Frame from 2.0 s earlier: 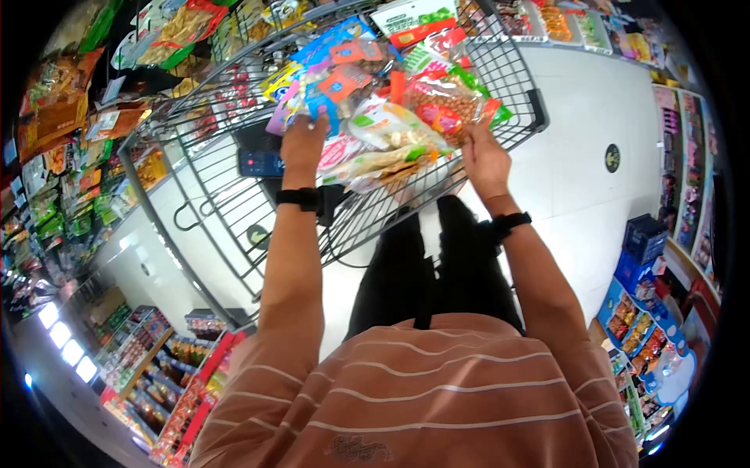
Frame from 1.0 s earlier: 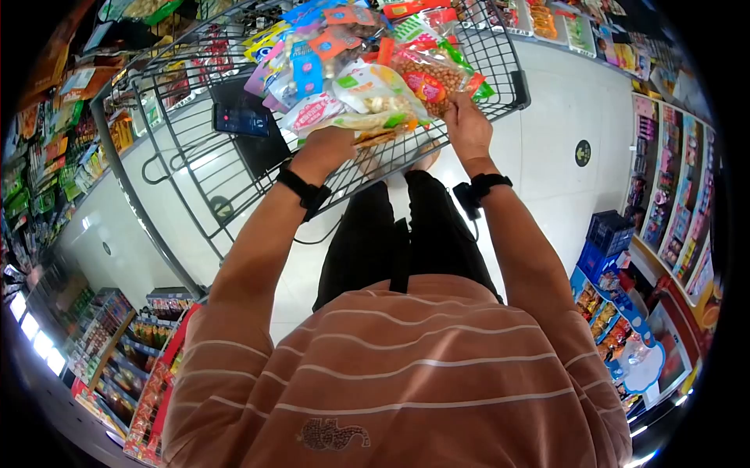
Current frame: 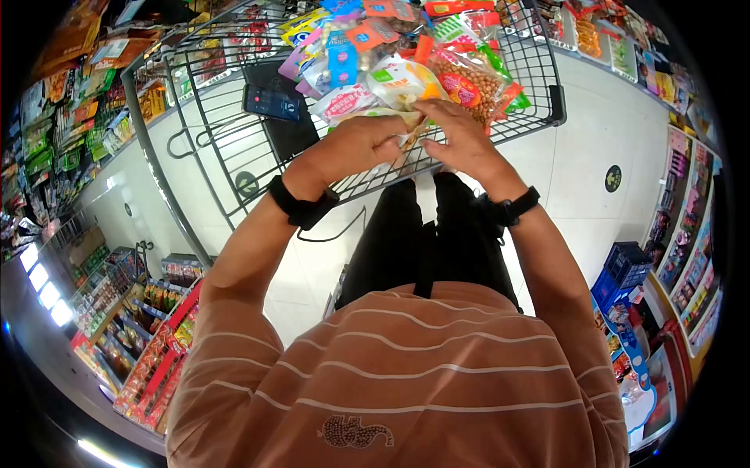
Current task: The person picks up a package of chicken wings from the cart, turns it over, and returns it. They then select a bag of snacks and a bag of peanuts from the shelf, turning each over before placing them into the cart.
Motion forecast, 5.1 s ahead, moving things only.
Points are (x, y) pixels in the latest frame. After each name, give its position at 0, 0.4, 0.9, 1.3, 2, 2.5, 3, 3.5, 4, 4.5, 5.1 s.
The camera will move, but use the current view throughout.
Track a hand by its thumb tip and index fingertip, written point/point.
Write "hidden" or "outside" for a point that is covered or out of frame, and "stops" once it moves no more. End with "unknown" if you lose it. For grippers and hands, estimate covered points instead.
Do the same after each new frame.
orange and white chicken wing package: (410, 129) (393, 108) (406, 109) (403, 108) (417, 98) (442, 114) (458, 118) (457, 117) (454, 119) (444, 124) (443, 120)
left hand: (395, 144)/(408, 131) (348, 75)/(361, 77) (369, 105)/(380, 101) (367, 106)/(375, 99) (436, 144)/(427, 106) (324, 137)/(321, 125) (281, 137)/(279, 126) (277, 130)/(272, 121) (348, 123)/(343, 121) (401, 125)/(407, 122) (398, 119)/(406, 118)
right hand: (429, 137)/(419, 108) (425, 117)/(425, 114) (440, 104)/(429, 105) (440, 102)/(430, 104) (442, 97)/(418, 96) (473, 107)/(458, 97) (489, 113)/(471, 105) (486, 114)/(471, 105) (488, 116)/(469, 106) (483, 119)/(456, 110) (482, 114)/(460, 105)

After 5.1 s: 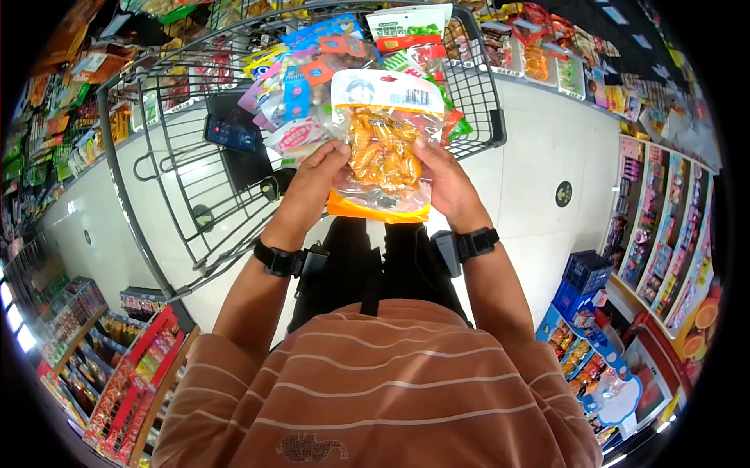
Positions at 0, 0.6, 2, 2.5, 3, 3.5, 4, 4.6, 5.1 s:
orange and white chicken wing package: (384, 146) (358, 145) (358, 89) (388, 113) (403, 104) (510, 71) (548, 51) (539, 22) outside
clear and red bag of peanuts: (421, 123) (421, 123) (421, 123) (421, 123) (421, 123) (421, 123) (504, 82) (477, 85) (456, 87)
left hand: (343, 147)/(352, 147) (326, 152)/(334, 143) (353, 138)/(335, 103) (309, 144)/(306, 125) (361, 130)/(365, 122) (492, 82)/(487, 76) (504, 63)/(492, 61) (483, 79)/(473, 79) (470, 88)/(464, 88)
right hand: (419, 139)/(400, 133) (394, 132)/(376, 128) (361, 116)/(355, 90) (429, 123)/(401, 109) (442, 108)/(410, 96) (546, 69)/(530, 59) (575, 51)/(568, 47) (564, 19)/(553, 16) outside

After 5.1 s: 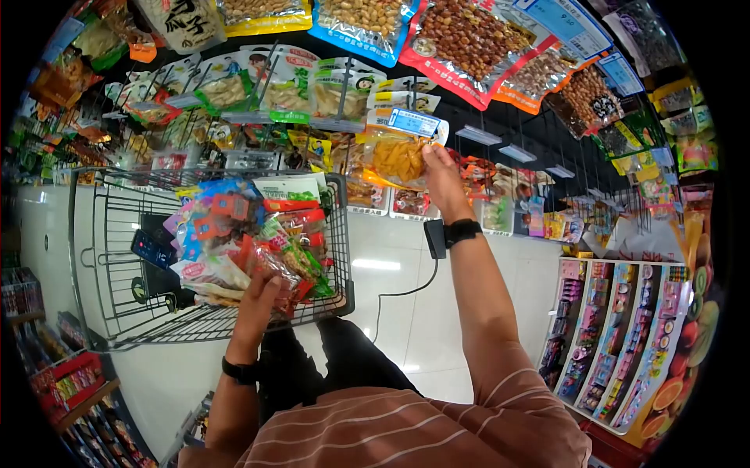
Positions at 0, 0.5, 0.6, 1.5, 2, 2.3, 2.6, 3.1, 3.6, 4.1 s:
orange and white chicken wing package: (400, 152) (399, 145) (398, 144) (400, 117) (401, 107) (394, 99) stops
left hand: (275, 280)/(281, 275) (274, 280)/(279, 276) (274, 279)/(279, 276) (266, 279)/(271, 276) (260, 289)/(266, 287) (245, 296)/(251, 294) (216, 293)/(218, 286) (153, 278)/(150, 273) (142, 280)/(139, 272) (145, 276)/(143, 266)
right hand: (427, 146)/(419, 144) (427, 137)/(421, 135) (425, 135)/(420, 131) (427, 107)/(426, 105) (427, 106)/(426, 101) (426, 127)/(427, 124) (378, 214)/(378, 213) (349, 260)/(349, 264) stops

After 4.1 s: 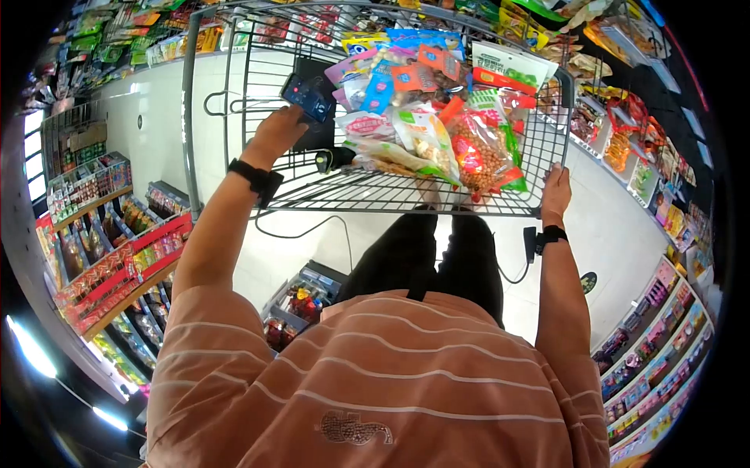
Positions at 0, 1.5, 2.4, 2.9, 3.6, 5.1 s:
left hand: (304, 125)/(300, 113) (285, 96)/(295, 70) (289, 92)/(294, 73) (283, 90)/(291, 74) (288, 88)/(299, 71) (287, 91)/(299, 74)

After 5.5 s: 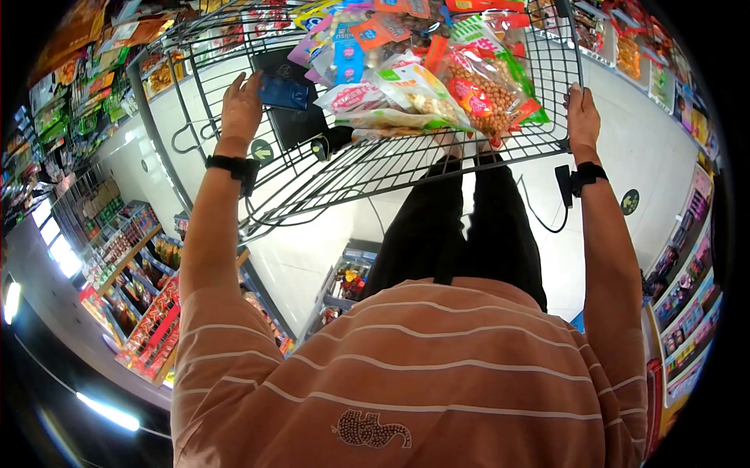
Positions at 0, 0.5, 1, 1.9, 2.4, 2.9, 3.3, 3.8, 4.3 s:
left hand: (252, 95)/(260, 73) (253, 88)/(260, 69) (239, 88)/(240, 75) (249, 95)/(252, 74) (250, 96)/(255, 76) (249, 99)/(255, 79) (255, 101)/(260, 81) (247, 90)/(251, 70) (252, 90)/(260, 73)

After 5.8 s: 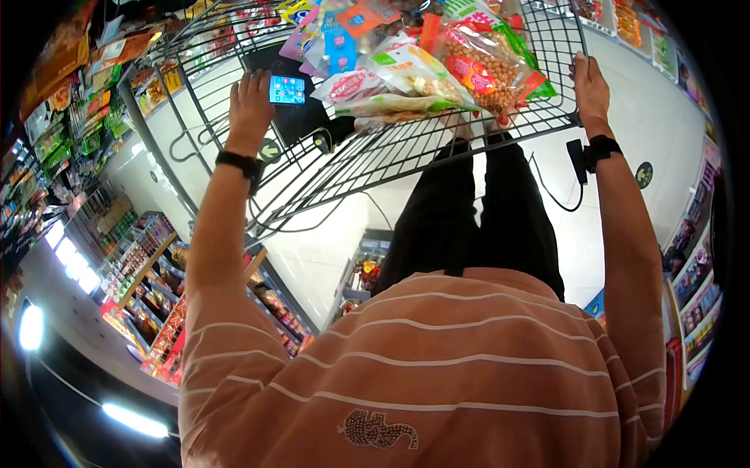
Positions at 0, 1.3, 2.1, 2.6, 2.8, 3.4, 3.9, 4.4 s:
orange and white chicken wing package: (393, 119) (407, 111) (418, 112) (605, 153) (637, 246) (685, 190) (685, 128) hidden
left hand: (264, 96)/(268, 72) (362, 135)/(354, 120) (389, 135)/(385, 133) (564, 242)/(562, 225) unknown
right hand: (579, 55)/(576, 64) (580, 55)/(576, 65) (580, 53)/(581, 64) (652, 169)/(659, 82) (674, 237)/(698, 182) (712, 272)/(702, 221) unknown

